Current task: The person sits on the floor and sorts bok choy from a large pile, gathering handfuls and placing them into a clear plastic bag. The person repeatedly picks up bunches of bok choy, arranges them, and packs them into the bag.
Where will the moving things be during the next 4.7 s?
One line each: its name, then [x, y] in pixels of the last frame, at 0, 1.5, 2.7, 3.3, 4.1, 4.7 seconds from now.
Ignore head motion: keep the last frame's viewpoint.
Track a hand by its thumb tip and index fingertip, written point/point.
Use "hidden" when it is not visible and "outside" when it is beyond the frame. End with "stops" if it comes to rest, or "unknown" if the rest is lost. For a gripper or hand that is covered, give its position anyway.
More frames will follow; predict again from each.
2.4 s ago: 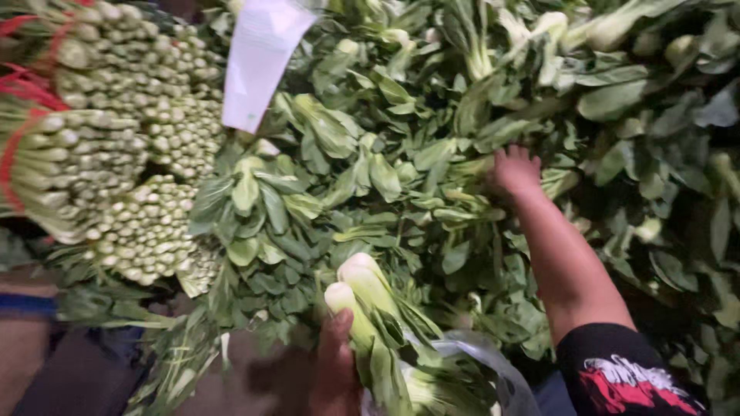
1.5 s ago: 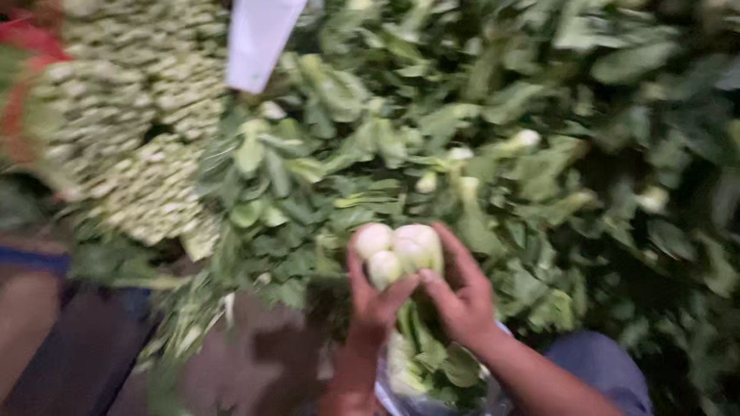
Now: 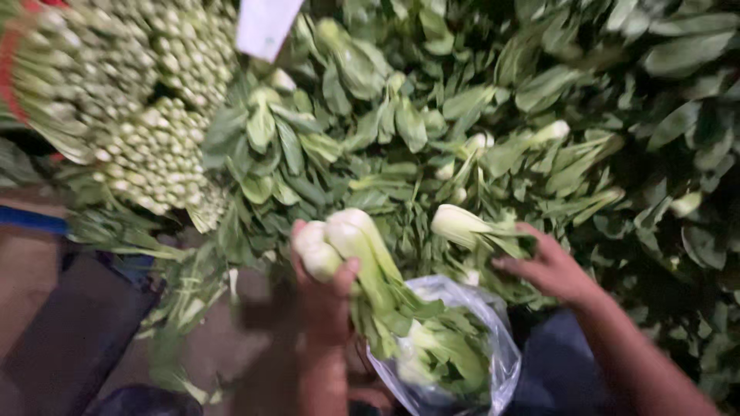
clear plastic bag: [445, 347] [445, 347] [445, 347] [445, 347] [432, 362] [450, 374]
bunch of bok choy: [353, 272] [459, 346] [481, 344] [507, 377] [471, 355] [426, 372]
left hand: [354, 266]/[307, 224] [426, 336]/[413, 239] [437, 344]/[454, 256] [474, 359]/[472, 263] [402, 338]/[392, 326] [391, 350]/[390, 336]
right hand: [498, 264]/[493, 236] [454, 342]/[500, 240] [479, 301]/[533, 238] [467, 370]/[558, 265] [477, 377]/[504, 334] [431, 413]/[427, 347]

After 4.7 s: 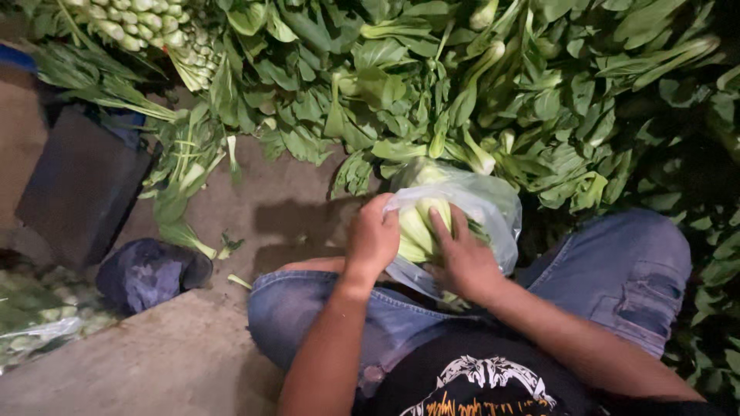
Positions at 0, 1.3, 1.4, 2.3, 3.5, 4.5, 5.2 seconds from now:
clear plastic bag: [457, 229] [467, 220] [473, 218] [479, 222] [468, 227] [452, 222] [454, 208]
bunch of bok choy: [430, 229] [468, 217] [468, 217] [449, 239] [455, 219] [442, 232] [446, 219]
left hand: [396, 207]/[397, 195] [430, 169]/[436, 149] [441, 167]/[445, 151] [440, 168]/[446, 151] [392, 241]/[389, 211] [415, 154]/[407, 141] [427, 136]/[455, 162]
right hand: [429, 271]/[434, 210] [520, 195]/[514, 193] [526, 221]/[532, 182] [434, 198]/[440, 169] [418, 253]/[407, 219] [461, 191]/[465, 177] [439, 161]/[446, 145]

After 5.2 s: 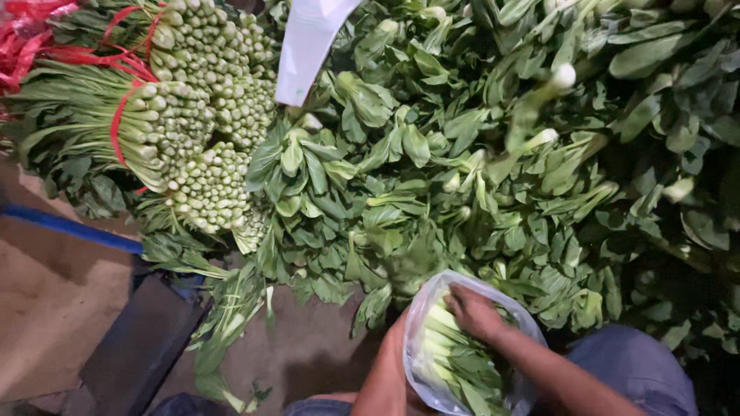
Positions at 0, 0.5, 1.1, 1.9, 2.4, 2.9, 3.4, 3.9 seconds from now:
clear plastic bag: [474, 344] [472, 358] [474, 366] [444, 357] [456, 361] [420, 341] [448, 332] [448, 332]
bunch of bok choy: [460, 356] [457, 366] [455, 382] [458, 353] [458, 353] hidden hidden hidden
left hand: [425, 281]/[455, 300] [415, 264]/[411, 267] [450, 295]/[452, 291] [366, 357]/[369, 348] [518, 327]/[536, 324] [463, 367]/[483, 365] [488, 280]/[502, 274] [569, 328]/[585, 297]
right hand: [443, 300]/[448, 284] [454, 314]/[460, 303] [436, 309]/[439, 300] [517, 310]/[514, 305] [397, 410]/outside [551, 352]/[551, 356] [583, 325]/[616, 305] [564, 375]/[597, 354]

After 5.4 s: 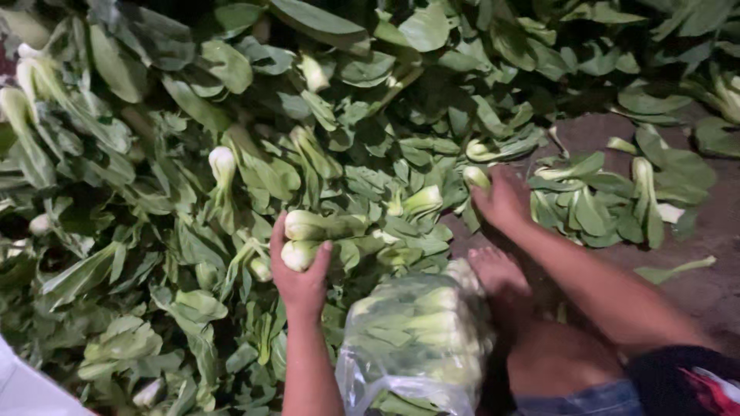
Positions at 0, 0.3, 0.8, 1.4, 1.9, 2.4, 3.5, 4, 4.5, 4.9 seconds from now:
bunch of bok choy: [321, 237] [367, 238] [312, 279] [323, 285] [328, 276] [357, 270] [287, 344] [275, 360] [279, 360] [282, 364]
left hand: [329, 246]/[289, 215] [364, 250]/[345, 212] [306, 301]/[282, 257] [328, 318]/[305, 251] [335, 305]/[312, 244] [347, 300]/[335, 241] [246, 363]/[245, 325] [251, 382]/[246, 345] [241, 380]/[233, 342] [241, 384]/[231, 344]
right hand: [469, 189]/[491, 171] [394, 246]/[393, 213] [423, 213]/[414, 191] [453, 199]/[441, 166] [397, 203]/[415, 172] [376, 270]/[366, 220] [478, 147]/[479, 127] [498, 167]/[506, 142] [403, 238]/[406, 222] [397, 228]/[402, 230]

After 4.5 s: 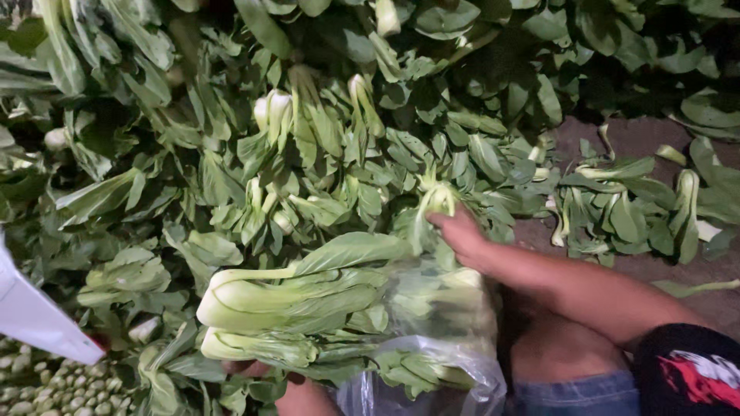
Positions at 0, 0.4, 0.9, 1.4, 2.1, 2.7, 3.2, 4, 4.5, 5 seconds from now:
bunch of bok choy: [289, 314] [293, 318] [305, 306] [397, 215] [408, 225] [410, 241] [409, 246] [343, 261] [321, 279] [326, 313]
left hand: [251, 327]/[245, 289] [251, 330]/[242, 291] [265, 319]/[254, 273] [369, 249]/[347, 191] [396, 260]/[373, 199] [388, 271]/[371, 214] [386, 273]/[371, 217] [336, 278]/[326, 247] [337, 299]/[317, 265] [328, 309]/[322, 262]
right hand: [429, 214]/[432, 200] [420, 205]/[422, 208] [471, 219]/[477, 174] [433, 229]/[445, 143] [437, 237]/[456, 158] [431, 243]/[435, 177] [429, 237]/[426, 193] [356, 278]/[368, 208] [341, 294]/[343, 228] [361, 270]/[345, 256]

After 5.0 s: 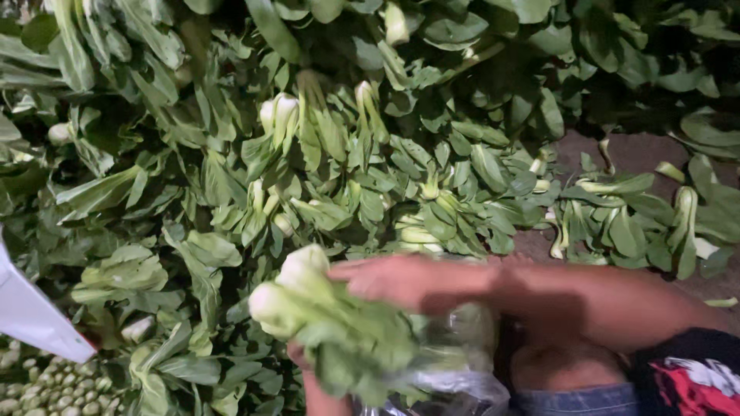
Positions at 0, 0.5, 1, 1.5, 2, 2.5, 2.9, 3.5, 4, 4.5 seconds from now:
bunch of bok choy: [324, 318] [320, 348] [318, 356] [317, 359] [340, 342] [345, 330] [348, 340] [367, 336] [391, 389] outside
left hand: [326, 313]/[321, 266] [313, 338]/[307, 288] [314, 339]/[307, 290] [314, 342]/[307, 294] [346, 331]/[343, 281] [364, 328]/[365, 279] [367, 333]/[369, 284] [374, 338]/[373, 286] outside/[375, 367] outside/[371, 409]
right hand: [361, 275]/[345, 261] [473, 222]/[476, 196] [441, 177]/[442, 176] [427, 199]/[448, 157] [585, 222]/[582, 160] [556, 230]/[595, 184] [551, 239]/[588, 199] [513, 323]/[522, 217] outside/[444, 318] outside/[428, 352]

